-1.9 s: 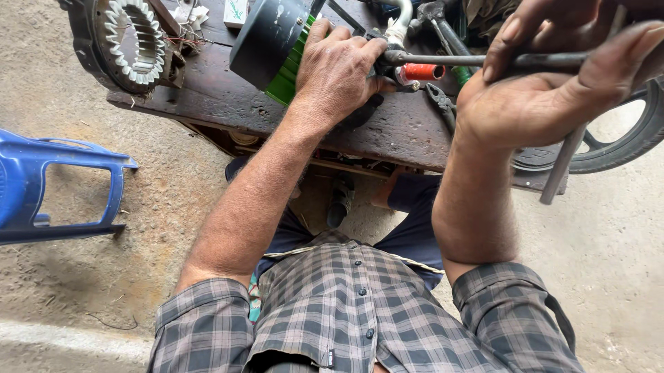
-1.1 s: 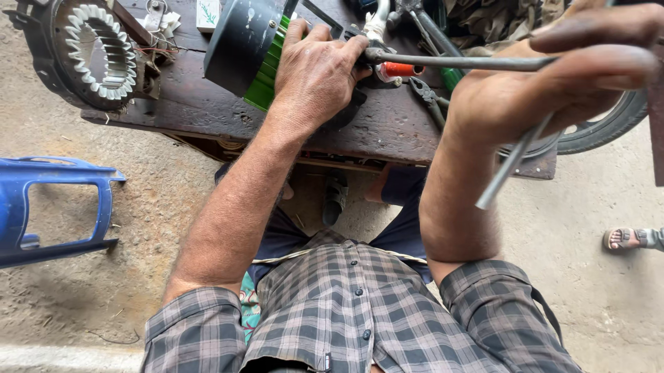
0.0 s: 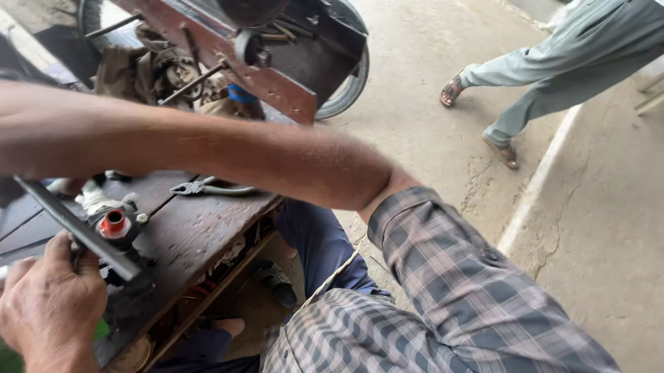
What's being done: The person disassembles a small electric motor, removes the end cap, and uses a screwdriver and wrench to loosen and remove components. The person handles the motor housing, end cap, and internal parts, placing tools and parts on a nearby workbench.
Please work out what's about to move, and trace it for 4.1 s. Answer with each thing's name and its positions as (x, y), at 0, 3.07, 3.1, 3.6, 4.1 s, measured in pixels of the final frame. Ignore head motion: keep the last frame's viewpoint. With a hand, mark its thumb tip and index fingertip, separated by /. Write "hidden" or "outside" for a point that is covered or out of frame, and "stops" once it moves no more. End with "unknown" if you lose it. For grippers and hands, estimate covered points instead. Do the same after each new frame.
T-handle socket wrench: (64, 218) (63, 183) (61, 182) (40, 201) (69, 201)
left hand: (92, 249)/(73, 250) (116, 229)/(85, 213) (116, 229)/(84, 212) (71, 209)/(70, 194) (89, 189)/(70, 186)
right hand: outside (58, 55)/(79, 119) (58, 55)/(79, 119) (41, 102)/(50, 154) (80, 148)/(100, 165)

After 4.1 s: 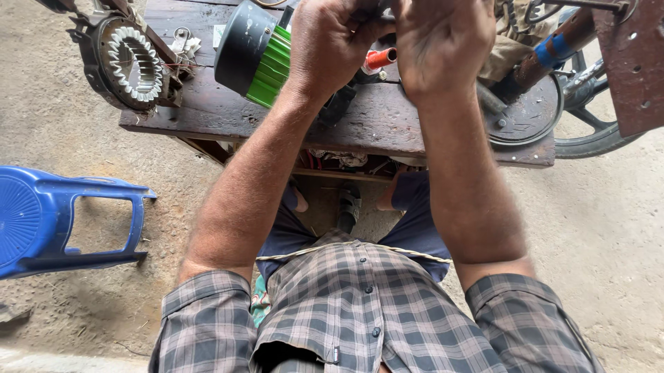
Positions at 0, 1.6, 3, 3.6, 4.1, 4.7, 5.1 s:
T-handle socket wrench: (387, 15) (514, 78) (460, 43) (441, 50) (467, 59) (439, 60) (415, 24)
left hand: (392, 20)/(388, 7) (427, 46)/(430, 34) (399, 69)/(393, 34) (330, 61)/(303, 40) (330, 60)/(303, 37) (326, 60)/(298, 46) (324, 55)/(299, 35)

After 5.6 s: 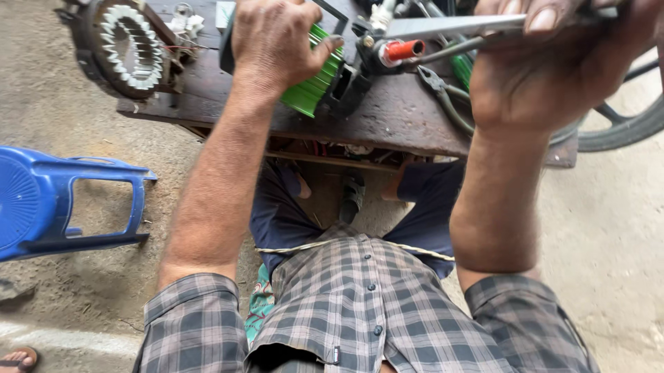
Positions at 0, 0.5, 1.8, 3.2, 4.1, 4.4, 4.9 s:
T-handle socket wrench: (477, 44) (474, 68) (455, 56) (441, 97) (447, 75) stops
left hand: (338, 41)/(308, 21) (338, 46)/(308, 21) (338, 39)/(307, 15) (376, 49)/(380, 33) (372, 41)/(377, 37) (372, 51)/(378, 22) (372, 46)/(372, 35)
right hand: (650, 15)/(584, 15) (514, 67)/(481, 79) (459, 84)/(443, 57) (434, 22)/(447, 20) (393, 68)/(413, 56) (400, 68)/(404, 55) (400, 68)/(410, 60)

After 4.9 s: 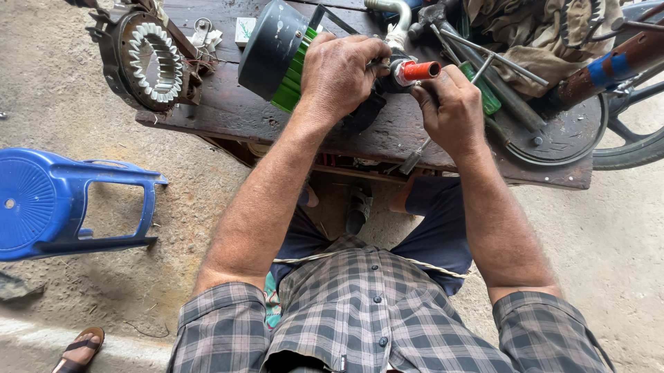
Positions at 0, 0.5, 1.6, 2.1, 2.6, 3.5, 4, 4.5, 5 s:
small brass bolt: (385, 63) (390, 51) (392, 43) (390, 43) (394, 52) (394, 57) stops

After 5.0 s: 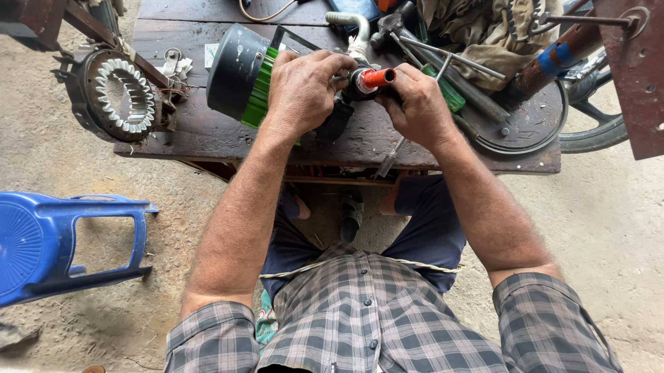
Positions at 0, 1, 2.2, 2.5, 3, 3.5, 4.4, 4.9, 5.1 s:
left hand: (345, 77)/(353, 66) (344, 77)/(352, 69) (343, 78)/(344, 69) (340, 83)/(348, 68) (325, 86)/(331, 68) (310, 81)/(312, 75) (342, 79)/(351, 70) (342, 69)/(345, 60) (335, 64)/(338, 50)
right hand: (375, 97)/(379, 84) (375, 101)/(384, 86) (372, 96)/(385, 82) (384, 95)/(385, 90) (372, 89)/(369, 72) (367, 96)/(368, 72) (373, 104)/(384, 86) (380, 100)/(381, 88) (370, 100)/(386, 88)

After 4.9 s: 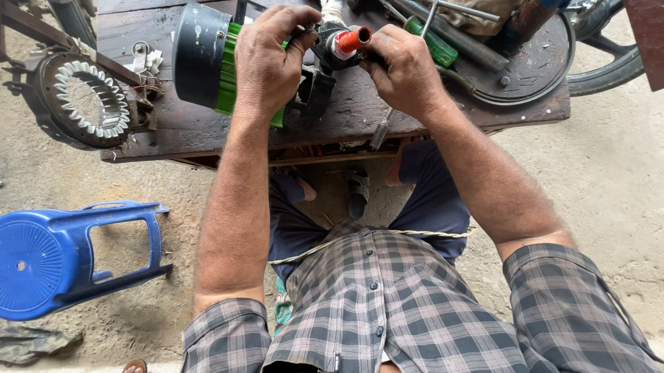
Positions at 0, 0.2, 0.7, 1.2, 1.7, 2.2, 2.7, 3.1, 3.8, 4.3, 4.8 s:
pump flange with orange pipe: (341, 45) (341, 45) (341, 45) (341, 45) (341, 45) (348, 44) (338, 39) (337, 36) (345, 34) (448, 38) (360, 134)
small brass bolt: (310, 30) (304, 23) (362, 115) (392, 107) (420, 98) stops
small brass bolt: (362, 56) (361, 52) (384, 68) (406, 82) (427, 95) stops
left hand: (315, 33)/(317, 21) (306, 27)/(306, 11) (366, 115)/(369, 101) (398, 117)/(413, 108) (344, 83)/(300, 28) (405, 168)/(410, 127) (389, 152)/(391, 113) (352, 94)/(300, 25) (348, 93)/(302, 25) (369, 97)/(317, 28) (366, 172)/(336, 112)
right hand: (364, 63)/(363, 48) (354, 64)/(370, 48) (354, 61)/(363, 51) (418, 99)/(420, 88) (389, 72)/(396, 47) (348, 20)/(340, 24) outside (367, 6)/outside (384, 13)/(380, 3) outside (405, 92)/(385, 84)

